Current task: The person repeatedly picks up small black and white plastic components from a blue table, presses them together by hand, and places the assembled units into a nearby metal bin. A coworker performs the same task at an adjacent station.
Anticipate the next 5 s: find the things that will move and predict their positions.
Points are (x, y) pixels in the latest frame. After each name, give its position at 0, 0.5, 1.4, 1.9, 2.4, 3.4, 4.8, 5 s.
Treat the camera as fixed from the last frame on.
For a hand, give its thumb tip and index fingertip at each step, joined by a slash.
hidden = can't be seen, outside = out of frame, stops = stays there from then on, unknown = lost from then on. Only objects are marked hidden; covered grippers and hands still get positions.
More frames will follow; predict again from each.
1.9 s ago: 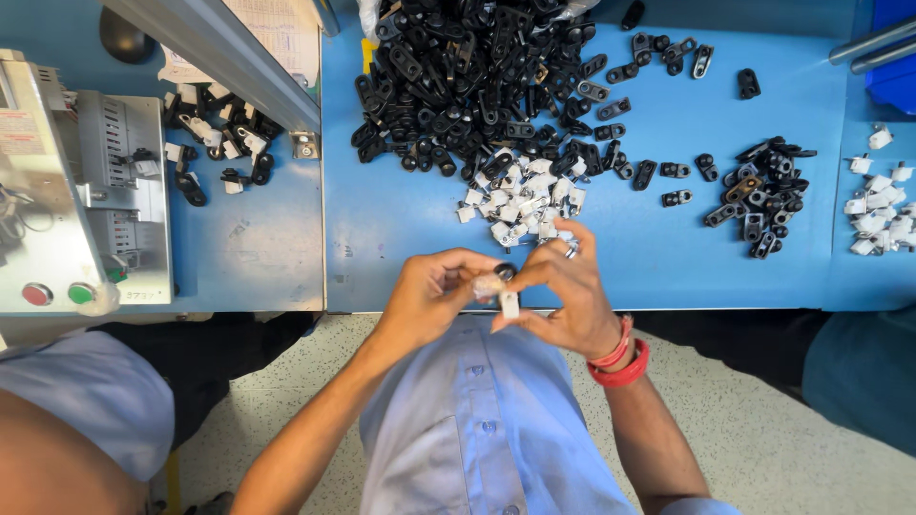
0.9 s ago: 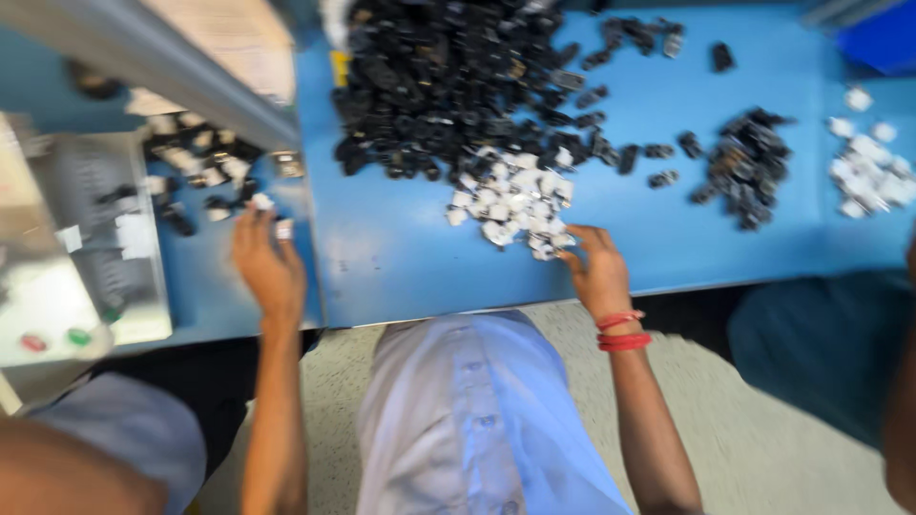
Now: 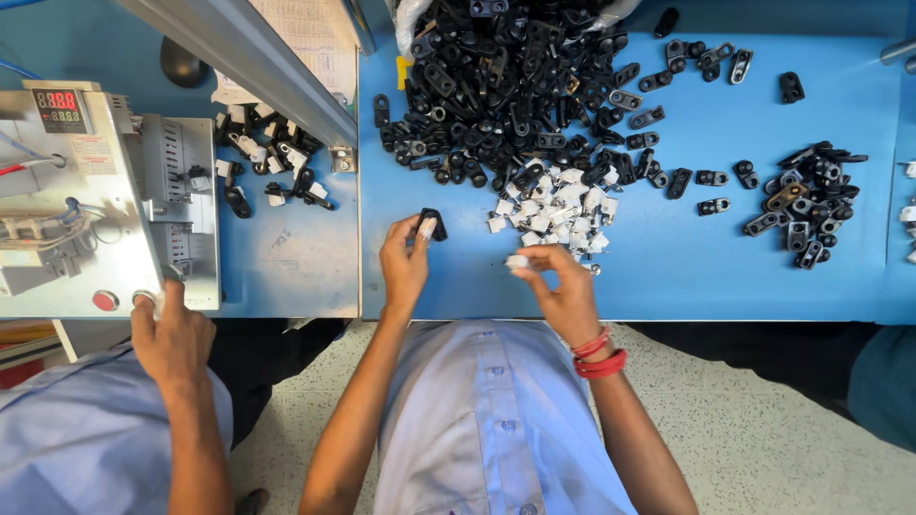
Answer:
black oblong plastic part: (428, 222) (473, 265) (517, 269) (520, 275) (528, 286) (514, 293) (557, 275) (556, 272)
white plastic block with pin: (517, 262) (494, 256) (527, 268) (526, 287) (541, 302) (518, 320) (559, 300) (557, 297)
left hand: (430, 225)/(425, 214) (473, 274)/(477, 242) (501, 274)/(494, 265) (502, 284)/(503, 284) (502, 288)/(504, 285) (500, 298)/(509, 284) (527, 296)/(526, 295) (518, 297)/(519, 300)
right hand: (517, 271)/(521, 252) (501, 264)/(507, 242) (520, 274)/(520, 245) (519, 291)/(537, 276) (532, 295)/(545, 282) (499, 333)/(524, 298) (528, 318)/(562, 284) (526, 313)/(560, 282)

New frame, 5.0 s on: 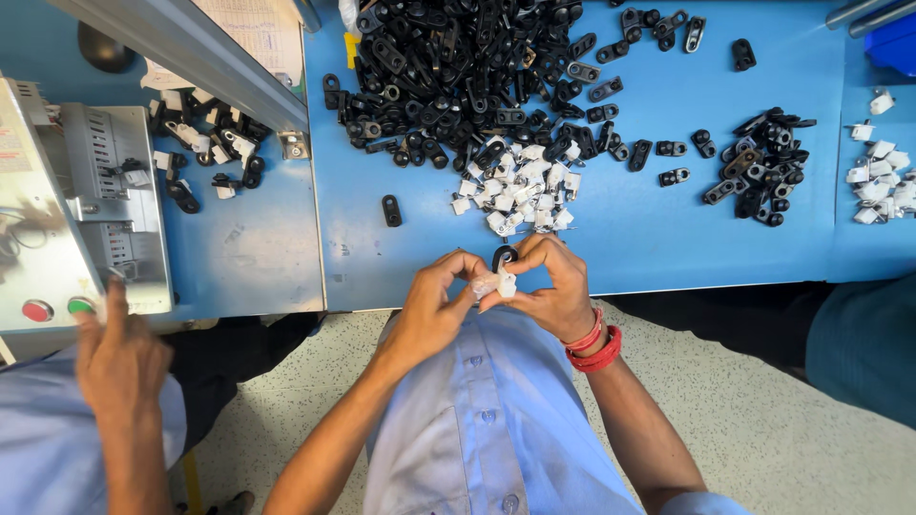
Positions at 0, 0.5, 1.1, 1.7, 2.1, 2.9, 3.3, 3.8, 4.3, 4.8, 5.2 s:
black oblong plastic part: (504, 259) (447, 257) (279, 198) (279, 198) (279, 198) (279, 198) (279, 198) hidden hidden hidden hidden
white plastic block with pin: (507, 285) (462, 260) (275, 187) (275, 187) (275, 187) (275, 187) (275, 187) hidden hidden hidden hidden
black oblong plastic part: (391, 210) (391, 210) (391, 210) (483, 258) (454, 315) (477, 282) (493, 283) (465, 274) (463, 295) (517, 284) (506, 268)
white plastic block with pin: hidden (561, 235) (538, 263) (507, 262) (477, 303) (490, 296) (508, 280) (489, 283) (471, 313) (525, 309) (523, 284)
left hand: (476, 286)/(478, 288) (435, 272)/(447, 251) (395, 237)/(378, 200) (479, 282)/(481, 233) (449, 285)/(471, 302) (472, 299)/(470, 267) (461, 286)/(470, 277) (441, 276)/(457, 275) (454, 279)/(460, 280) (492, 293)/(505, 274) (486, 286)/(493, 254)
right hand: (483, 302)/(515, 268) (460, 277)/(463, 240) (540, 264)/(541, 249) (511, 271)/(509, 250) (486, 301)/(469, 290) (486, 311)/(487, 271) (497, 293)/(517, 269) (475, 280)/(493, 269) (465, 329)/(471, 295) (511, 328)/(529, 290) (517, 293)/(524, 266)

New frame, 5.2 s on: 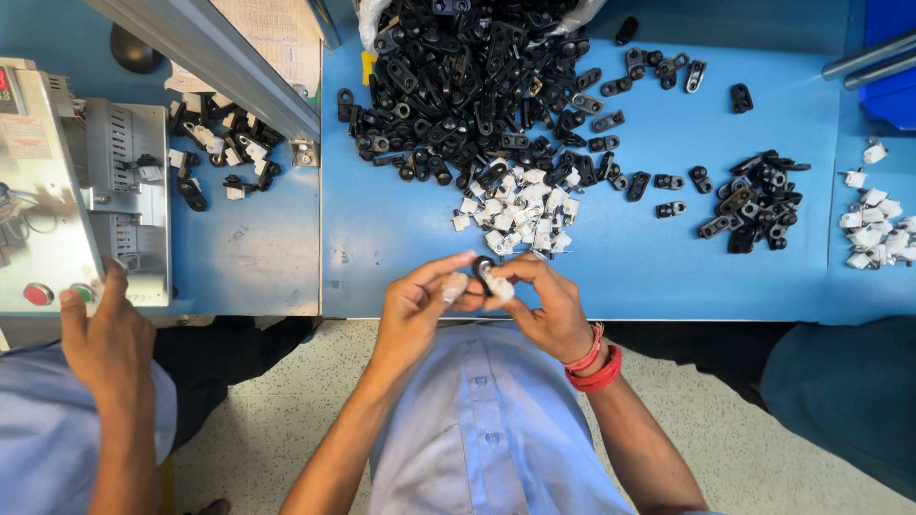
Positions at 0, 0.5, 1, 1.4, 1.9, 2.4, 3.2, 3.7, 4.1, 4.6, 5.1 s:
black oblong plastic part: (484, 272) (257, 186) (283, 195) (283, 195) (283, 195) (283, 195) (283, 195) hidden hidden hidden hidden
white plastic block with pin: (499, 288) (268, 186) (283, 184) (283, 184) (283, 184) (283, 184) (283, 184) hidden hidden hidden hidden
black oblong plastic part: hidden hidden hidden hidden hidden (369, 151) (492, 298) (483, 277) (468, 276) (514, 281) (534, 300)
white plastic block with pin: hidden hidden (576, 233) (577, 234) (484, 256) (460, 260) (514, 298) (490, 272) (467, 287) (526, 289) (561, 318)
left hand: (464, 289)/(472, 258) (283, 232)/(271, 192) (377, 87)/(372, 73) (417, 196)/(405, 172) (399, 173)/(400, 154) (368, 156)/(362, 133) (484, 286)/(497, 289) (468, 284)/(466, 275) (454, 290)/(460, 290) (486, 296)/(493, 293) (503, 307)/(517, 303)
right hand: (494, 296)/(500, 269) (556, 242)/(571, 222) (568, 238)/(587, 229) (569, 238)/(583, 227) (480, 264)/(484, 247) (456, 267)/(459, 250) (533, 297)/(510, 286) (493, 281)/(488, 253) (452, 296)/(472, 273) (509, 296)/(543, 283) (535, 319)/(571, 309)

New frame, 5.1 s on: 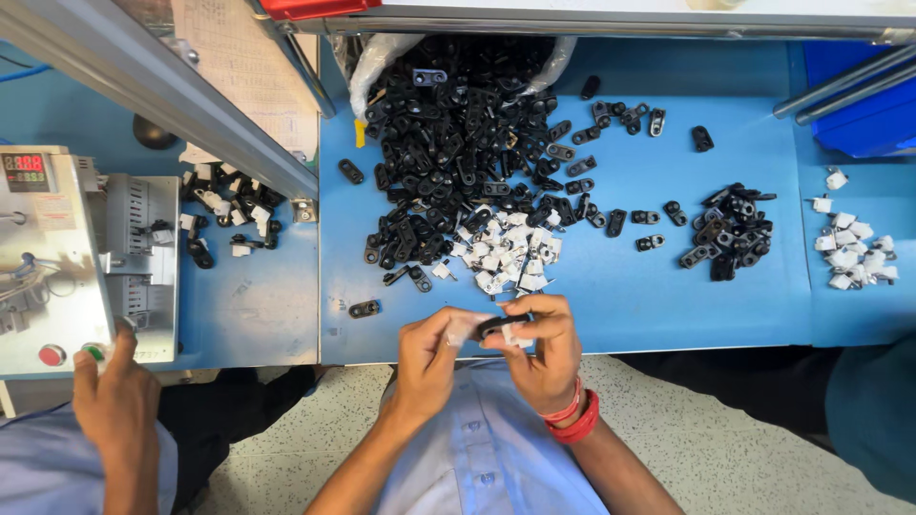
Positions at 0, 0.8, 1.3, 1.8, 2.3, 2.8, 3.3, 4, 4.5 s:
black oblong plastic part: (501, 323) (460, 318) (509, 286) (282, 240) (294, 244) (294, 244) hidden hidden hidden
white plastic block with pin: (517, 335) (462, 334) (524, 292) hidden hidden hidden hidden hidden hidden
black oblong plastic part: hidden hidden hidden hidden (389, 183) (496, 263) (507, 313) (458, 291) (496, 294)
white plastic block with pin: hidden hidden hidden (560, 266) (577, 272) (514, 248) (530, 308) (466, 306) (505, 304)
left hand: (463, 328)/(479, 324) (431, 325)/(442, 311) (486, 301)/(494, 273) (312, 254)/(305, 220) (374, 190)/(388, 172) (483, 264)/(490, 244) (496, 292)/(510, 312) (444, 312)/(450, 287) (462, 314)/(479, 300)
right hand: (488, 335)/(522, 324) (453, 350)/(461, 322) (521, 303)/(522, 274) (559, 269)/(559, 262) (573, 272)/(588, 269) (509, 261)/(513, 237) (545, 297)/(532, 291) (457, 318)/(463, 286) (494, 311)/(517, 286)

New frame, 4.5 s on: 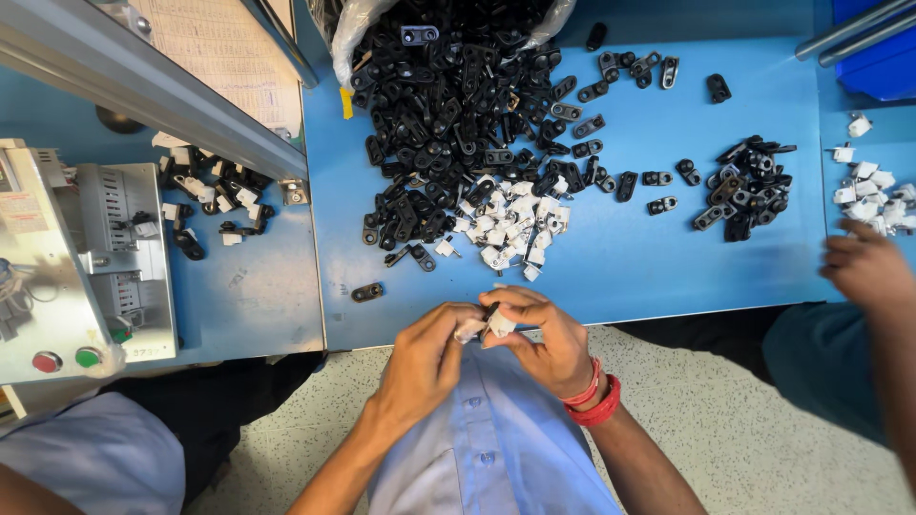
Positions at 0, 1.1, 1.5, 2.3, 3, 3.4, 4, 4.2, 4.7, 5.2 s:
black oblong plastic part: (491, 313) (427, 316) (465, 298) (493, 318) (424, 305) (330, 295) (293, 231) stops
white plastic block with pin: (501, 323) (447, 335) (473, 319) (505, 338) (432, 329) (347, 284) (302, 225) stops
black oblong plastic part: (368, 292) (368, 292) (368, 292) (368, 292) (368, 292) (378, 291) (393, 290) (448, 301) (472, 290) (447, 328)
white plastic block with pin: hidden hidden hidden hidden hidden hidden (561, 290) (526, 314) (492, 286) (469, 317)
left hand: (456, 333)/(473, 318) (403, 299)/(427, 309) (398, 306)/(416, 323) (467, 317)/(480, 316) (410, 328)/(419, 290) (338, 300)/(329, 278) (398, 302)/(396, 279) (456, 308)/(445, 276) (470, 295)/(466, 269) (442, 299)/(453, 312)
right hand: (489, 334)/(513, 308) (419, 348)/(433, 321) (450, 341)/(469, 310) (488, 364)/(503, 326) (408, 352)/(430, 312) (436, 319)/(447, 280) (565, 301)/(565, 281) (534, 320)/(524, 304) (491, 305)/(490, 269) (477, 320)/(463, 302)

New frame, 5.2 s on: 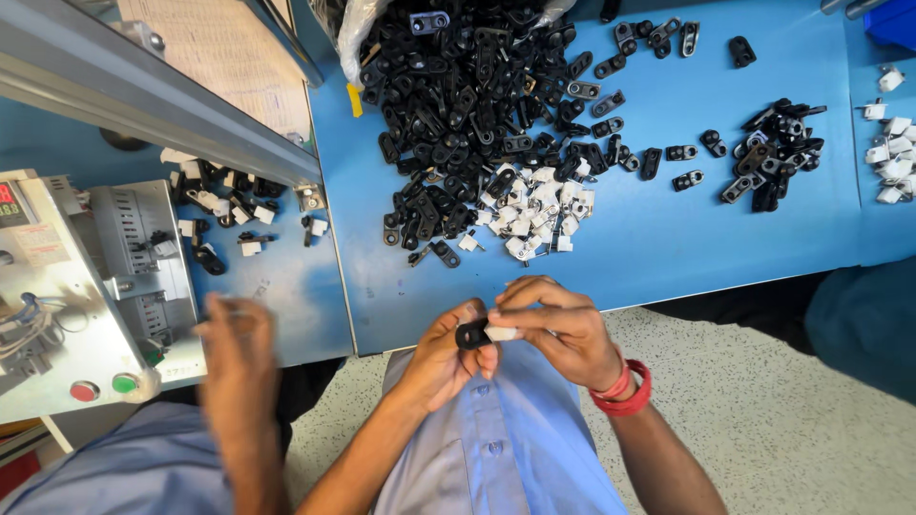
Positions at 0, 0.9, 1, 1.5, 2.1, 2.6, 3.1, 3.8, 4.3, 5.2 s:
black oblong plastic part: (472, 335) (527, 313) (527, 319) (502, 316) (509, 317) (512, 323) (479, 339) (519, 319) (527, 309) (310, 289)
white plastic block with pin: (502, 332) (535, 326) (537, 332) (517, 331) (532, 323) (536, 328) (491, 365) (529, 340) (538, 326) (317, 297)
left hand: (471, 313)/(483, 324) (518, 339)/(526, 329) (521, 338)/(523, 331) (489, 323)/(499, 325) (487, 312)/(490, 323) (488, 313)/(492, 326) (464, 342)/(466, 340) (494, 342)/(505, 317) (505, 335)/(507, 301) (402, 280)/(385, 264)
right hand: (512, 335)/(498, 320) (533, 350)/(548, 319) (528, 357)/(548, 325) (505, 334)/(518, 322) (523, 332)/(543, 323) (530, 340)/(547, 329) (484, 387)/(480, 358) (519, 362)/(528, 336) (534, 349)/(537, 319) (448, 274)/(446, 251)

